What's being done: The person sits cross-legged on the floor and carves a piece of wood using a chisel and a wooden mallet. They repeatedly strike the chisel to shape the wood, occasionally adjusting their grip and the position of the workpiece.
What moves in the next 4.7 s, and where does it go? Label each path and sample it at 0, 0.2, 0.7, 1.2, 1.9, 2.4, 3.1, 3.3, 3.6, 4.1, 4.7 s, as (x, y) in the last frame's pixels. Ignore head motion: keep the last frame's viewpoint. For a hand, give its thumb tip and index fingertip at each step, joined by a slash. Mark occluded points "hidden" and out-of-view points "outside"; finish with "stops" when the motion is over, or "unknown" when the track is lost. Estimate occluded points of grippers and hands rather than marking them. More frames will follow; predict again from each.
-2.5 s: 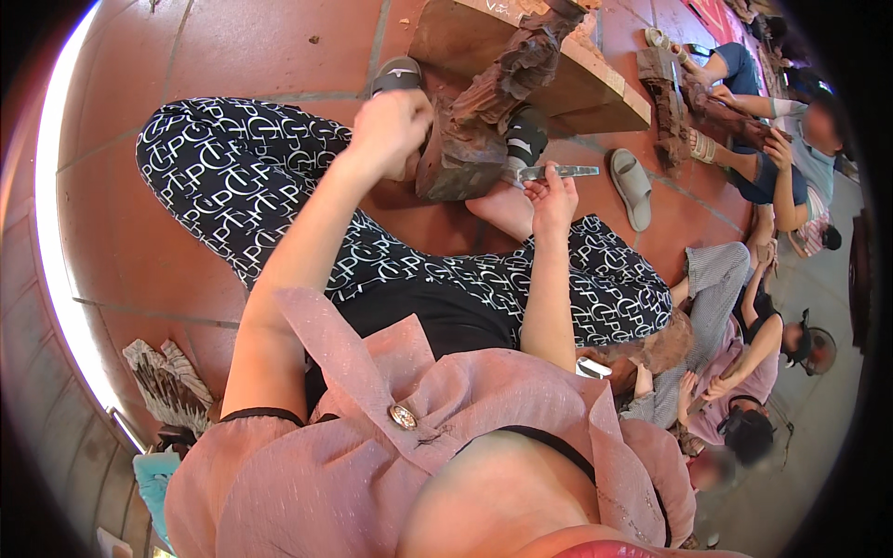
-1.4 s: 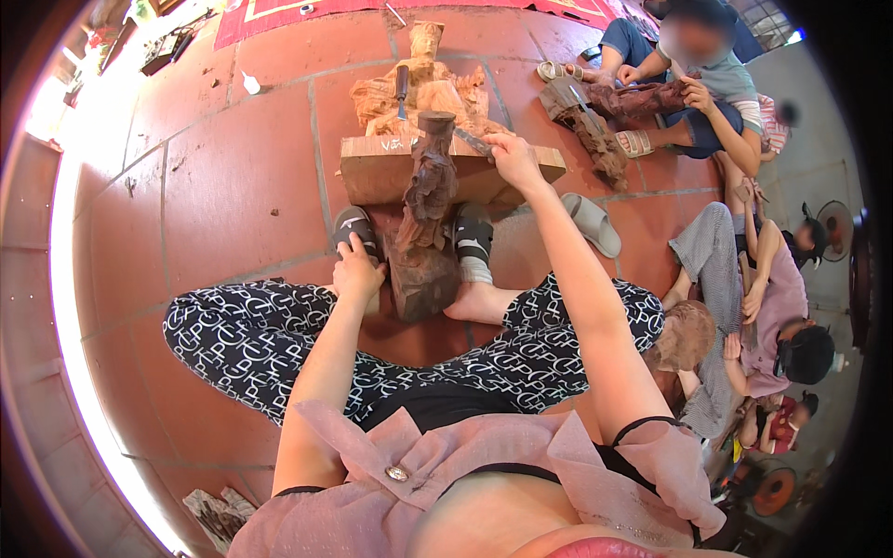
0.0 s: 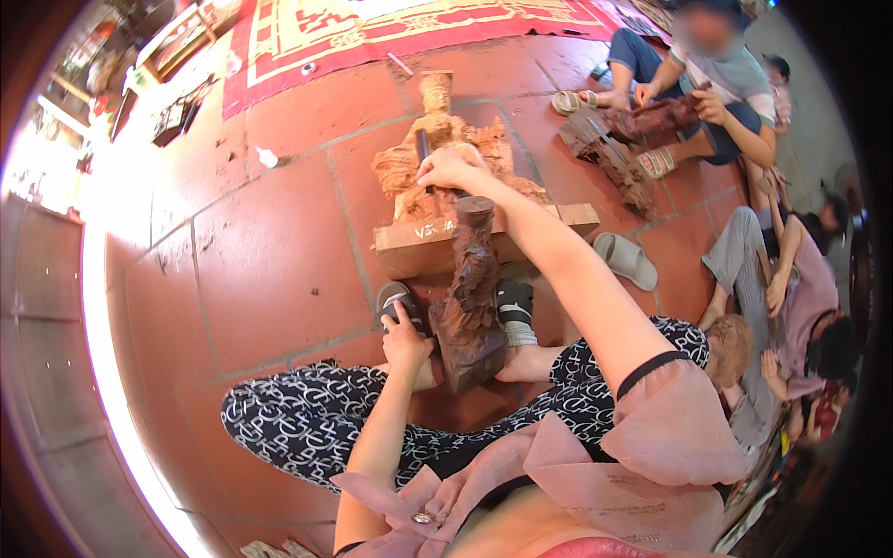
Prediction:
dark-handled chisel: (424, 151) (422, 156) (473, 83) (433, 356) (415, 372) (432, 387) (445, 396) (458, 402) (472, 402) (486, 391) (472, 404)
long wooden mallet: hidden hidden hidden hidden hidden hidden (704, 400) (676, 392) (587, 358) (554, 400) (546, 415)
left hand: (425, 342)/(391, 303) (424, 343)/(389, 303) (410, 329)/(380, 297) (410, 339)/(418, 324) (405, 368)/(399, 351) (429, 384)/(425, 371) (451, 389)/(437, 376) (466, 391)/(454, 378) (485, 385)/(473, 379) (498, 384)/(484, 385) (487, 389)/(476, 390)
right hand: (420, 185)/(416, 179) (424, 171)/(420, 166) (479, 139)/(478, 140) (557, 300)/(540, 290) (583, 414)/(582, 413) (569, 416)/(567, 416) (736, 365)/(726, 346) (687, 366)/(672, 337) (593, 398)/(590, 344) (582, 395)/(564, 378) (573, 405)/(557, 393)

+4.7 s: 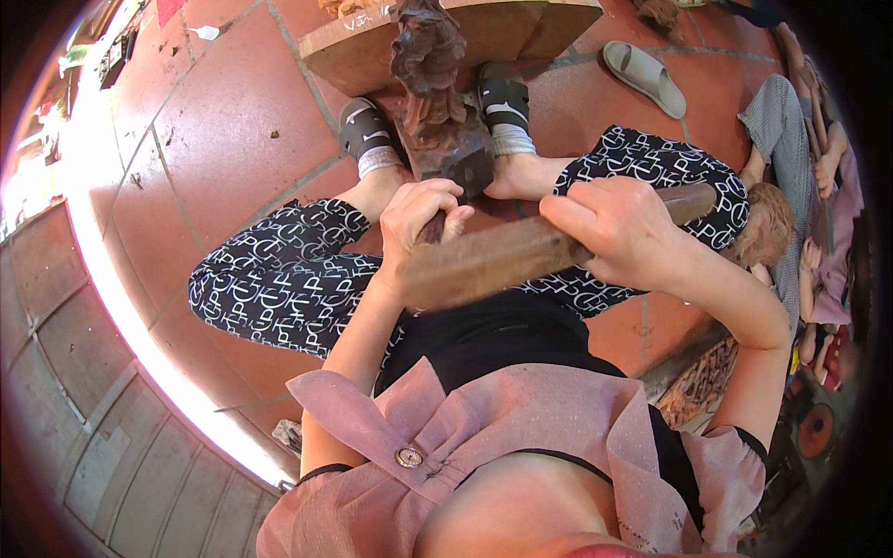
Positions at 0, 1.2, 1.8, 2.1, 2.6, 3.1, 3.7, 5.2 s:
dark-handled chisel: (434, 227) (464, 234) (486, 235) (536, 242) (540, 192) (548, 210) (534, 216) (515, 218)
long wooden mallet: (544, 248) (550, 264) (562, 252) (591, 250) (622, 251) (610, 238) (610, 239) (583, 228)
left hand: (469, 209)/(452, 210) (490, 207)/(472, 207) (514, 219)/(504, 203) (546, 234)/(555, 222) (555, 184)/(555, 168) (556, 199)/(558, 185) (544, 209)/(557, 198) (525, 224)/(531, 209)
right hand: (584, 238)/(559, 217) (591, 235)/(571, 217) (603, 225)/(584, 209) (622, 218)/(605, 199) (614, 197)/(618, 181) (617, 201)/(606, 180) (623, 206)/(613, 188) (610, 208)/(600, 194)

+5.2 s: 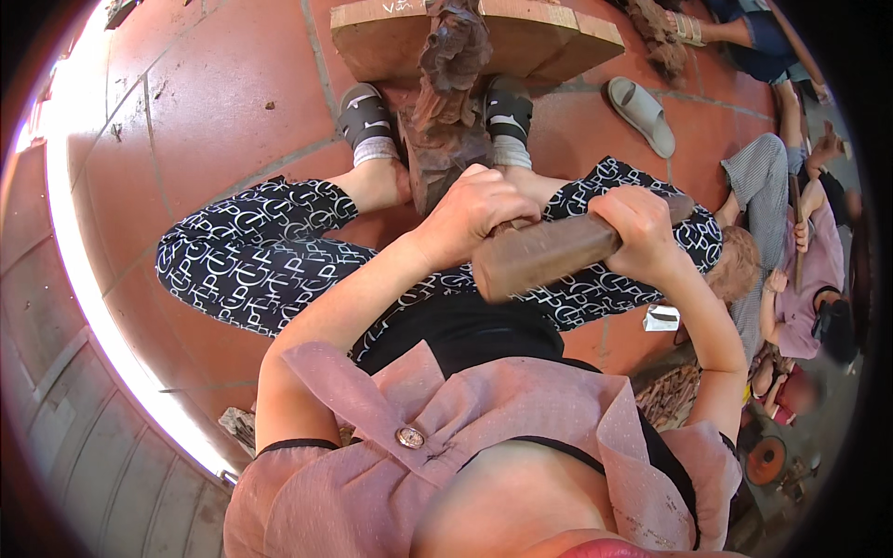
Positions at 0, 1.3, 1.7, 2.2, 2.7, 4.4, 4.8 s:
dark-handled chisel: (511, 226) hidden (481, 233) (479, 230) (478, 226) (407, 196) (402, 219)
long wooden mallet: (575, 244) (570, 229) (554, 254) (565, 236) (558, 232) (503, 231) (481, 270)
left hand: (519, 233)/(529, 220) (500, 235)/(514, 223) (494, 244)/(510, 227) (491, 242)/(506, 225) (485, 223)/(489, 212) (427, 189)/(417, 179) (429, 196)/(420, 187)
right hand: (601, 229)/(596, 214) (597, 226)/(590, 211) (591, 235)/(587, 222) (594, 227)/(590, 216) (586, 223)/(579, 213) (535, 237)/(518, 206) (521, 260)/(484, 225)

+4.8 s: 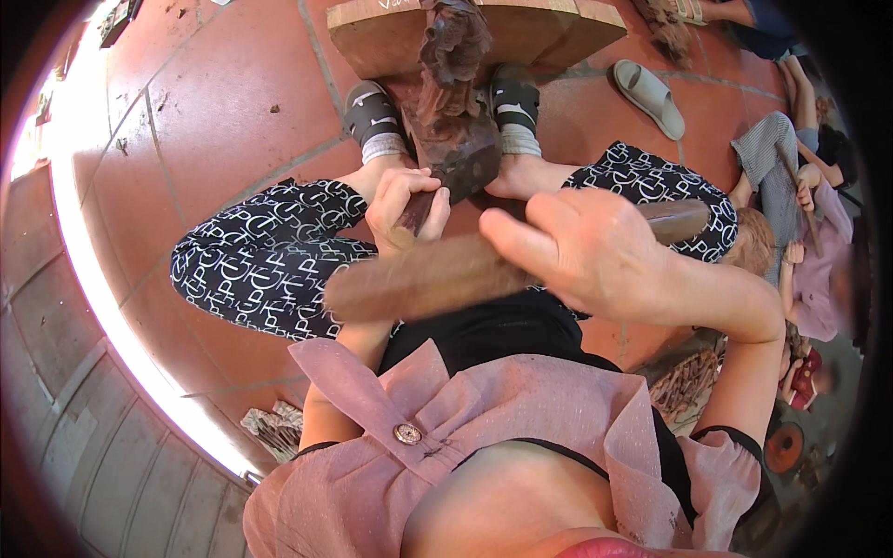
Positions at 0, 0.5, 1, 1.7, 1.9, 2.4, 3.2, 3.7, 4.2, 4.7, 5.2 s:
dark-handled chisel: (414, 215) (412, 205) (415, 211) (422, 215) (397, 215) (418, 211) (430, 226) (428, 219) (443, 211) (441, 223) (448, 223)
long wooden mallet: (495, 264) (519, 231) (485, 292) (513, 278) (521, 269) (515, 284) (527, 271) (531, 259) (552, 242) (531, 265) (541, 262)
left hand: (441, 191)/(431, 182) (437, 191)/(427, 182) (441, 192)/(432, 184) (447, 188)/(442, 179) (425, 188)/(418, 176) (447, 190)/(445, 181) (455, 197)/(453, 191) (449, 198)/(449, 185) (461, 187)/(462, 180) (463, 191)/(466, 183) (468, 193)/(468, 185)
right hand: (536, 253)/(497, 218) (537, 226)/(503, 193) (535, 276)/(489, 253) (565, 268)/(510, 239) (572, 267)/(520, 229) (573, 283)/(525, 238) (573, 261)/(535, 227) (581, 271)/(543, 215) (588, 255)/(552, 209) (576, 252)/(542, 216) (582, 269)/(542, 228)

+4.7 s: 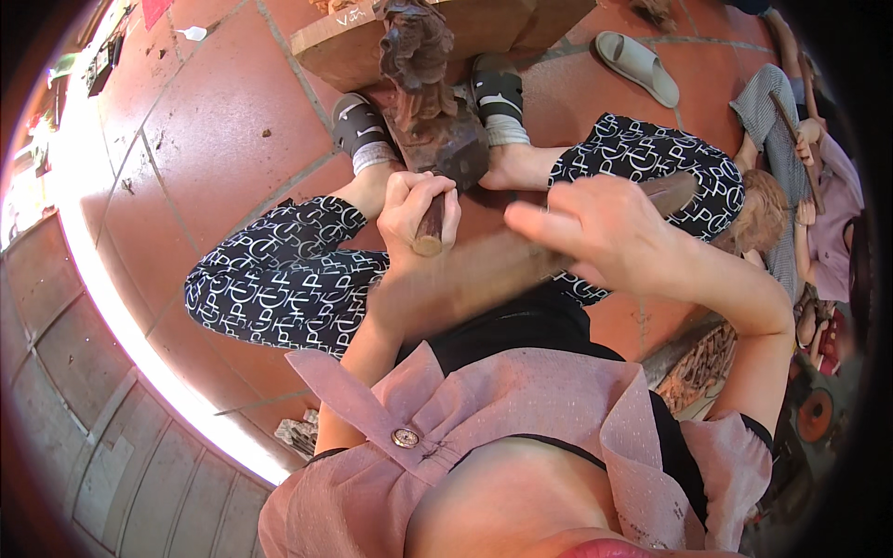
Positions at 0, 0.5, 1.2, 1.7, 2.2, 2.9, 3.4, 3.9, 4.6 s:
dark-handled chisel: (431, 225) (438, 224) (418, 223) (444, 217) (375, 203) (397, 188) (403, 183) stops
long wooden mallet: (519, 258) (529, 253) (541, 239) (540, 250) (505, 148) (369, 130) (371, 149) (397, 123) (329, 134)
left hand: (450, 191)/(449, 183) (455, 191)/(452, 185) (433, 198)/(430, 188) (463, 185)/(460, 174) (392, 194)/(380, 182) (421, 171)/(408, 164) (429, 164)/(413, 153) (428, 156)/(417, 145) (428, 161)/(416, 155)
right hand: (565, 239)/(523, 208) (576, 256)/(523, 220) (582, 245)/(543, 208) (580, 238)/(543, 209) (584, 203)/(575, 141) (471, 145)/(373, 91) (424, 95)/(297, 149) (429, 67)/(316, 107) (394, 93)/(299, 88)

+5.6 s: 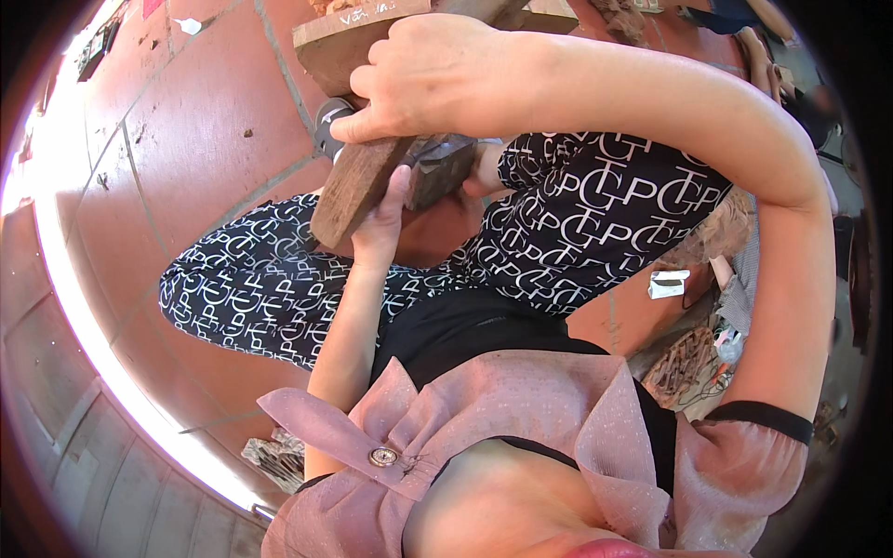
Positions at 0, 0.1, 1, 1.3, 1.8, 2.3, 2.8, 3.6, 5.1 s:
dark-handled chisel: (382, 187) (382, 187) (377, 184) (375, 183) (371, 188) (368, 193) (371, 193) (377, 191) (366, 153)
long wooden mallet: (386, 139) (375, 144) (384, 130) (362, 133) (372, 148) (353, 162) (381, 152) (359, 162) (370, 99)
left hand: (397, 169)/(390, 163) (405, 170)/(399, 165) (402, 163)/(397, 154) (405, 166)/(398, 158) (396, 165)/(390, 163) (396, 170)/(392, 167) (399, 172)/(391, 164) (405, 175)/(398, 167) (371, 144)/(369, 142)
right hand: (408, 104)/(342, 121) (414, 113)/(347, 120) (434, 106)/(384, 88) (418, 112)/(375, 94) (407, 108)/(345, 109) (378, 147)/(343, 137) (405, 112)/(363, 111) (399, 141)/(356, 124) (415, 84)/(380, 64)

